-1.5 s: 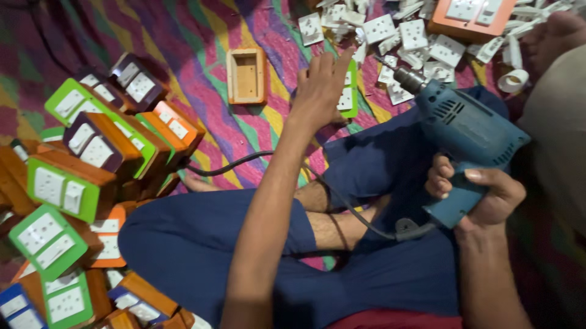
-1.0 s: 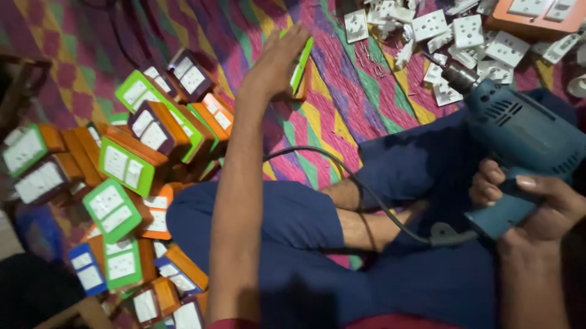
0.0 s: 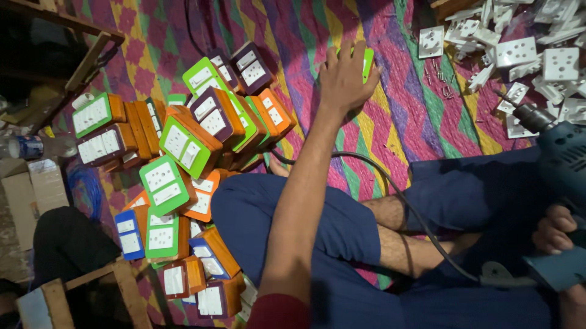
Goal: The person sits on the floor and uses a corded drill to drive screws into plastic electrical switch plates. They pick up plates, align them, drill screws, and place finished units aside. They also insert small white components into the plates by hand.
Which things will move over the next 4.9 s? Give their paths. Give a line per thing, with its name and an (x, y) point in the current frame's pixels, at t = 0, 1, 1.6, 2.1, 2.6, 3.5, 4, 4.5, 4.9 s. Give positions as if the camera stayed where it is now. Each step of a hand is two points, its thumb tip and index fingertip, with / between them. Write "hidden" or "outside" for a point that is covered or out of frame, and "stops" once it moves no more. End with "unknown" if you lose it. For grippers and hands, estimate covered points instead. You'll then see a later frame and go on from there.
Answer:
blue corded drill: (563, 164) outside (582, 176) (585, 179) (516, 118) outside outside outside outside
small lime green switch plate: (355, 66) (356, 68) (352, 68) hidden hidden (301, 24) (295, 20) (306, 30) (314, 38)
small wooden box: (353, 90) (359, 88) hidden hidden hidden (278, 38) (292, 44) (305, 51) (316, 56)
left hand: (377, 71)/(362, 43) (382, 82)/(362, 42) (373, 73)/(340, 53) (267, 48)/(236, 46) (270, 47)/(240, 29) outside (317, 20)/(253, 20) (320, 9)/outside (303, 19)/(282, 17)
right hand: (570, 224)/(570, 235) outside/(569, 217) outside/(572, 231) (584, 236)/(561, 236) (526, 183)/(506, 181) outside outside/(585, 230) outside outside

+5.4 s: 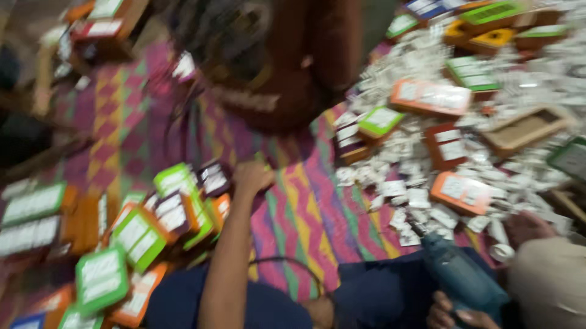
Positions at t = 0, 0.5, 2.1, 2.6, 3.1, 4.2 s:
blue corded drill: (462, 279) hidden hidden (455, 276) (446, 277) (449, 279)
small lime green switch plate: (264, 160) (260, 155) (113, 208) stops
left hand: (270, 171)/(260, 169) (254, 159)/(241, 136) (181, 148)/(163, 138) (358, 167)/(346, 124) (359, 163)/(347, 116) (348, 173)/(338, 116)
right hand: (453, 297)/(437, 289) (325, 305)/(319, 305) unknown

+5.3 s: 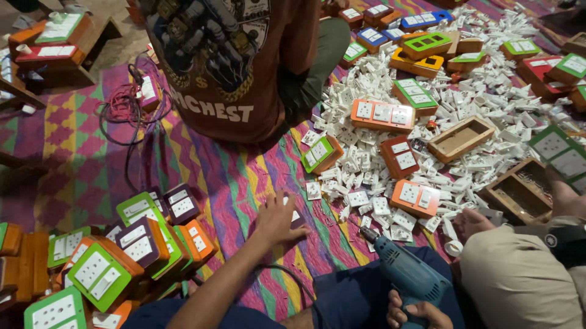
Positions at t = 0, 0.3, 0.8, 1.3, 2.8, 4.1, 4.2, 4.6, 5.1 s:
blue corded drill: (410, 272) (412, 274) (411, 274) (395, 280) (387, 285) (380, 289) (379, 289) (374, 294) (377, 296)
purple switch plate: (291, 213) (293, 225) (302, 218) (301, 214) (329, 246) stops
left hand: (309, 234)/(292, 197) (311, 241)/(279, 204) (317, 235)/(292, 207) (312, 227)/(298, 200) (327, 248)/(330, 230) (317, 251)/(321, 232) (317, 253)/(318, 236) (316, 259)/(312, 245) (314, 253)/(316, 240)
right hand: (416, 311)/(395, 297) (414, 310)/(395, 299) (414, 310)/(393, 294) (397, 316)/(383, 288) (386, 322)/(375, 294) (380, 320)/(373, 305) (379, 321)/(373, 306) (377, 327)/(369, 310) outside/(370, 311)

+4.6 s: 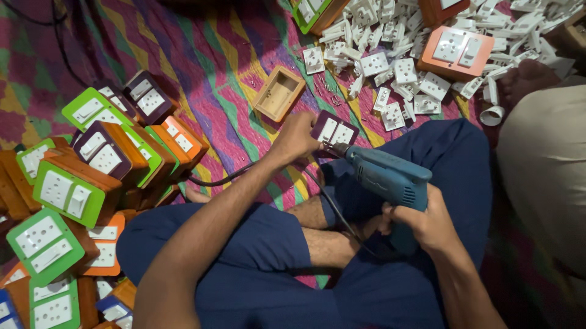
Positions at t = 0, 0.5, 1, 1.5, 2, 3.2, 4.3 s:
blue corded drill: (390, 178) (393, 180) (394, 183) (412, 178) (409, 170) (409, 168) (442, 163)
purple switch plate: (334, 133) (337, 132) (331, 131) (326, 133) (329, 133) (330, 134) (345, 127)
left hand: (321, 145)/(316, 129) (319, 139)/(320, 123) (316, 136)/(314, 126) (318, 149)/(318, 103) (327, 142)/(324, 120) (332, 137)/(328, 121) (342, 145)/(341, 97)
right hand: (392, 211)/(383, 194) (395, 213)/(384, 196) (393, 217)/(383, 196) (408, 212)/(398, 194) (405, 202)/(397, 186) (404, 200)/(396, 183) (444, 201)/(418, 170)

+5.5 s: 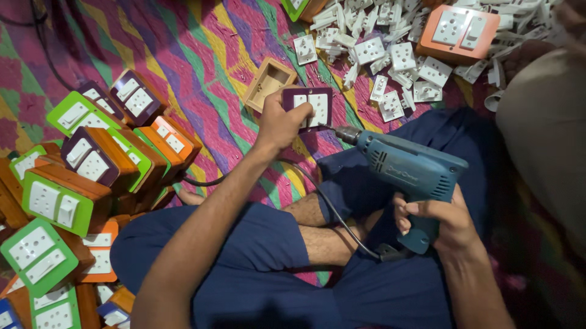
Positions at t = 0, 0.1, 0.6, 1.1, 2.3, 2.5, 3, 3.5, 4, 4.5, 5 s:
blue corded drill: (412, 169) (408, 169) (390, 166) (386, 164) (388, 159) (389, 158) (404, 160) (441, 147) (433, 147) stops
purple switch plate: (308, 109) (308, 110) (308, 122) (305, 122) (308, 120) (307, 120) (304, 119) (318, 134) (319, 131) (319, 133) (301, 101)
left hand: (310, 107)/(311, 105) (310, 108)/(310, 104) (312, 113)/(308, 113) (310, 107)/(308, 128) (313, 96)/(313, 126) (313, 96)/(312, 127) (316, 108)/(292, 107) (326, 159)/(311, 109) (327, 161)/(314, 127) (321, 165)/(326, 113) (311, 123)/(291, 86)
right hand: (414, 208)/(397, 175) (410, 207)/(394, 176) (392, 200)/(381, 179) (388, 197)/(378, 180) (387, 184)/(375, 173) (387, 184)/(375, 174) (405, 189)/(393, 171) (449, 183)/(419, 156) (437, 183)/(410, 157) (436, 182)/(409, 160) (440, 180)/(412, 163)

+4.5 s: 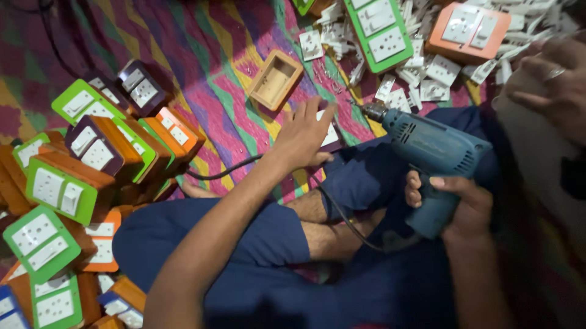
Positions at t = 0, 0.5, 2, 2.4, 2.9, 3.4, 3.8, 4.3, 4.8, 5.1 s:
blue corded drill: (438, 148) (437, 145) (440, 120) (423, 117) (427, 128) (430, 140) (433, 151) (466, 150) (438, 142) (437, 134)
purple switch plate: (325, 129) (308, 96) hidden hidden outside outside outside stops
small wooden box: (276, 80) (276, 80) hidden hidden (28, 143) hidden hidden hidden hidden hidden
long green switch box: (378, 26) (378, 26) (378, 26) (378, 26) (378, 26) (378, 26) (378, 26) (360, 20) (264, 68) (251, 57)
left hand: (324, 162)/(332, 110) (317, 119)/(298, 80) outside unknown
right hand: (442, 181)/(414, 158) (445, 179)/(417, 161) (438, 151)/(424, 144) (424, 150)/(413, 143) unknown

